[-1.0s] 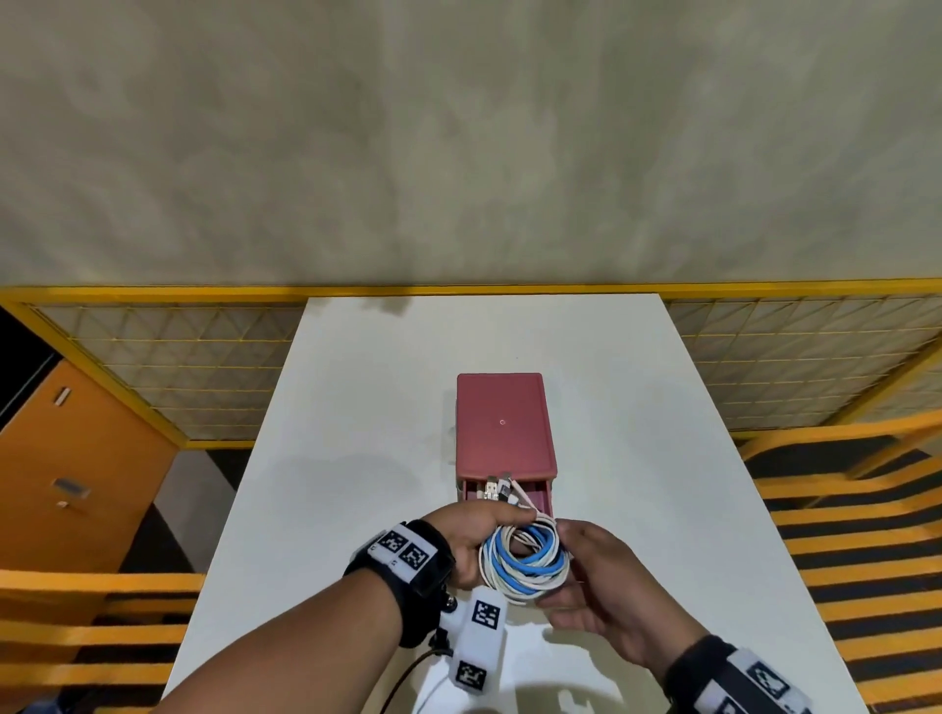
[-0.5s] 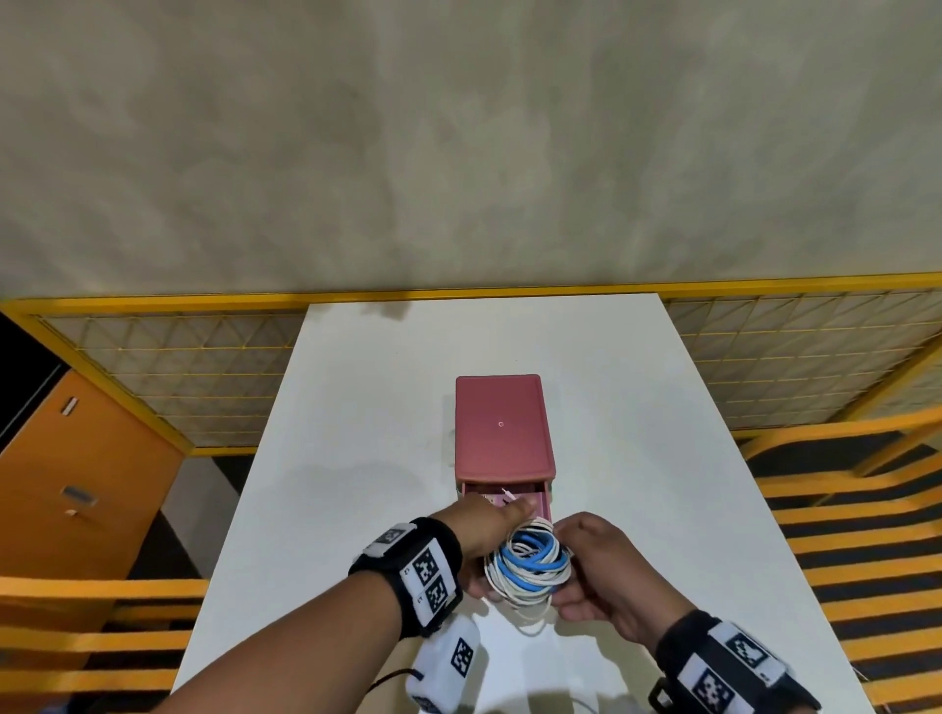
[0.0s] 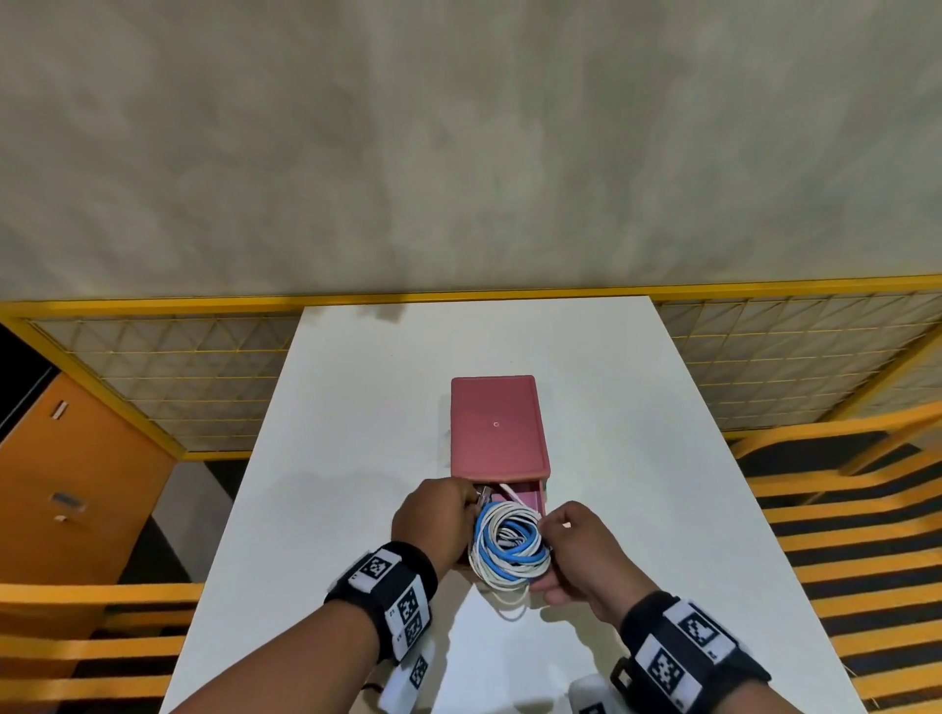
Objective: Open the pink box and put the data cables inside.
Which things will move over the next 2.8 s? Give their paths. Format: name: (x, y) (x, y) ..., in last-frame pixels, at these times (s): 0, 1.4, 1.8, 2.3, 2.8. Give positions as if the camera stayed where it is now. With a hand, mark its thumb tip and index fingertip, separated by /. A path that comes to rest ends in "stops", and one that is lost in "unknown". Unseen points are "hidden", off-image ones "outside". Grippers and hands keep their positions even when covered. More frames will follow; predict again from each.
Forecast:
coiled bundle of white and blue data cables: (509, 543) (503, 520) (502, 513) (501, 505) hidden
pink box drawer with yellow handle: (508, 536) (505, 529) (504, 521) (504, 511) (501, 485)
left hand: (472, 504)/(471, 514) (487, 510)/(453, 505) (497, 506)/(475, 505) (496, 548)/(476, 461) (476, 495)/(465, 474)
right hand: (546, 524)/(541, 533) (529, 504)/(555, 512) (527, 496)/(538, 521) (519, 551)/(530, 464) (533, 488)/(539, 475)

